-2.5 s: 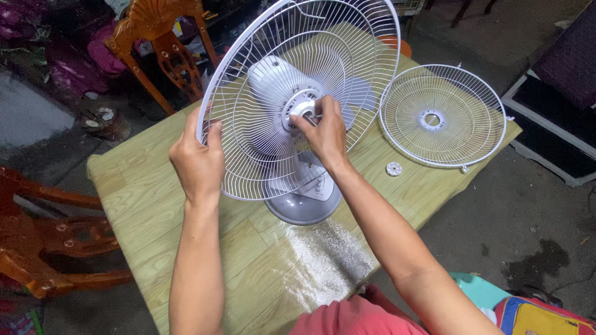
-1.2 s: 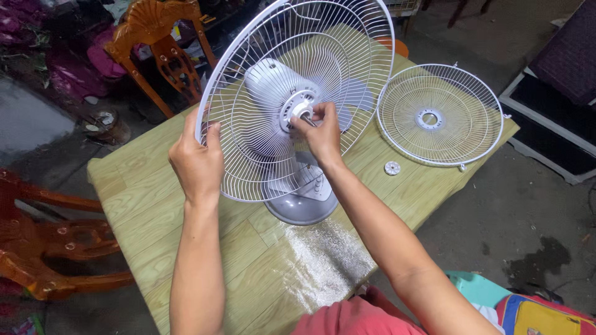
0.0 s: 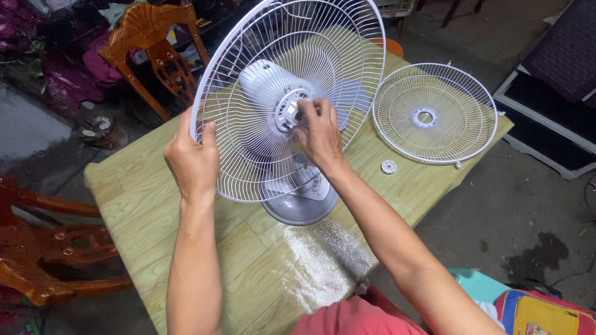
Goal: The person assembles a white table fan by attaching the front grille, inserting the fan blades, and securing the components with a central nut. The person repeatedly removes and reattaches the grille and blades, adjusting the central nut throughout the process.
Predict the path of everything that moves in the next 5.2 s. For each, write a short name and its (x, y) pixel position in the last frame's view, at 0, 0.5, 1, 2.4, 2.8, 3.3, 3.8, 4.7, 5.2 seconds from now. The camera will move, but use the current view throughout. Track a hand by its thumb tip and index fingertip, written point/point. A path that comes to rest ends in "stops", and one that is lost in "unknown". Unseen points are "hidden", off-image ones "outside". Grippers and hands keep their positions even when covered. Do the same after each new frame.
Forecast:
right hand: (294, 132)/(299, 105) (295, 127)/(303, 104) (286, 115)/(308, 110) (284, 126)/(299, 99) (283, 116)/(304, 107) (287, 119)/(299, 102) (284, 123)/(308, 106) (286, 117)/(305, 108) (289, 115)/(317, 100)

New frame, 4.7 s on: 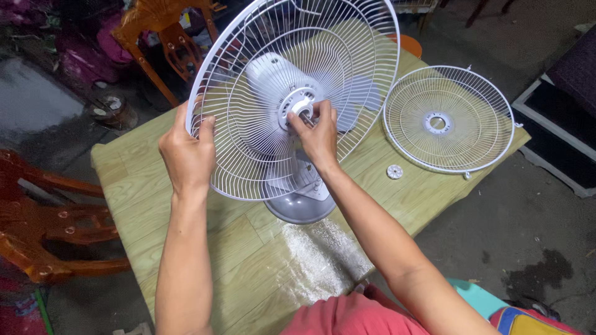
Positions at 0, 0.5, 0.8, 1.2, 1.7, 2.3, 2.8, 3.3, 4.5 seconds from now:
right hand: (291, 117)/(311, 109) (293, 115)/(324, 101) (286, 121)/(312, 109) (286, 127)/(317, 100) (303, 134)/(301, 107) (297, 124)/(299, 107) (293, 122)/(315, 112) (297, 120)/(326, 105) (289, 133)/(311, 100)

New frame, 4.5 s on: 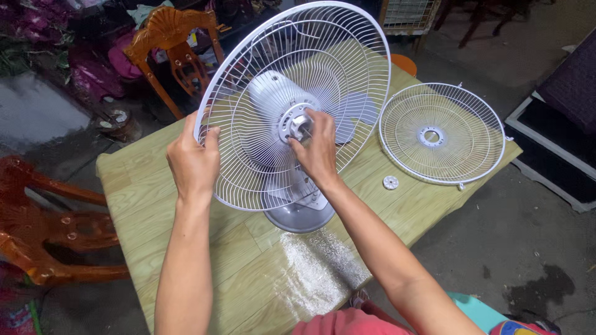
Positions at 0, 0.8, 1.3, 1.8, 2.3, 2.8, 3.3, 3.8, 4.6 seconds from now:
left hand: (215, 129)/(205, 108) (213, 130)/(185, 105) (211, 129)/(189, 104) stops
right hand: (288, 139)/(309, 109) (295, 139)/(292, 115) (290, 129)/(310, 117) (285, 131)/(315, 110) (284, 138)/(299, 117) (288, 133)/(302, 118) (304, 115)/(313, 126) (290, 137)/(311, 115) (289, 134)/(314, 113)

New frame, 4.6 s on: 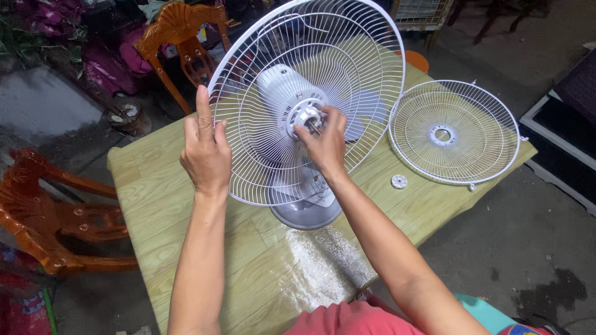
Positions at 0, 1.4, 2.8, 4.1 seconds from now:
right hand: (297, 128)/(323, 108) (300, 136)/(308, 113) stops

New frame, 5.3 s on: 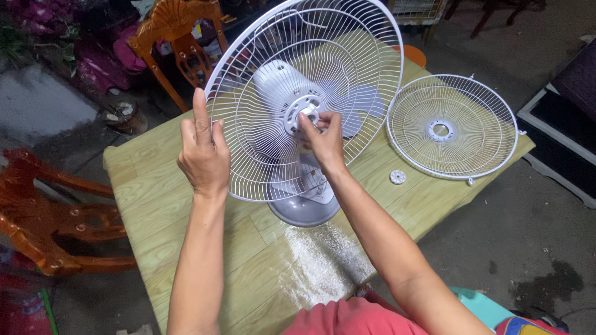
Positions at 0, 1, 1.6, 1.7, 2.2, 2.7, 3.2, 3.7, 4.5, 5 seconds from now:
white rear fan grille with slotted hub: (304, 100) (303, 100) (302, 103) (304, 103) (303, 104) (303, 103) (303, 103) (302, 103) (299, 96) (288, 105)
white plastic ring lock nut: (308, 116) (308, 117) (306, 119) (309, 118) (307, 120) (309, 116) (306, 118) (306, 121) (323, 120) (364, 102)
left hand: (218, 123)/(196, 96) (220, 123)/(196, 94) (221, 122)/(198, 93) (222, 122)/(200, 92) (222, 122)/(198, 94) (221, 123)/(199, 94) (222, 122)/(198, 93) (220, 123)/(197, 93) (214, 120)/(190, 98) (201, 134)/(187, 123)
right hand: (303, 120)/(320, 119) (296, 120)/(317, 114) (306, 116)/(322, 115) (302, 118)/(320, 116) (299, 131)/(321, 107) (299, 114)/(322, 110) (299, 134)/(308, 110) (305, 133)/(312, 109) (315, 132)/(320, 107) (347, 119)/(361, 88)

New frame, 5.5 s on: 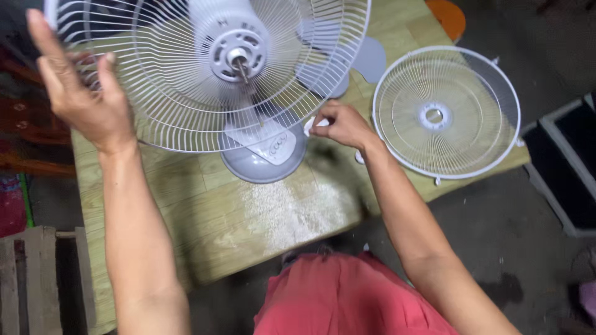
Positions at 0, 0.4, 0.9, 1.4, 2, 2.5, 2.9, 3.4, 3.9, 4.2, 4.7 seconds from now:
white rear fan grille with slotted hub: (222, 47) (222, 57) (223, 49) (235, 45) (234, 41) (234, 44) (236, 51) (231, 61) (236, 81) (259, 88) (301, 124)
white plastic ring lock nut: (314, 126) (324, 142) (329, 162) (332, 168) stops
left hand: (102, 61)/(50, 43) (106, 80)/(57, 59) (102, 61)/(49, 48) (128, 66)/(74, 52) (126, 64)/(61, 38) (124, 88)/(56, 77) (115, 94)/(64, 82) (102, 101)/(44, 94) (93, 109)/(29, 92) (103, 106)/(39, 96) (158, 129)/(113, 120)
right hand: (313, 133)/(317, 127) (324, 151)/(328, 144) (327, 160)/(331, 154) (279, 69)/(293, 37) outside outside/(358, 3) outside/(358, 7) (366, 3)/(363, 16) (377, 12)/(376, 20) (417, 20)/(414, 30) (456, 90)/(451, 99)

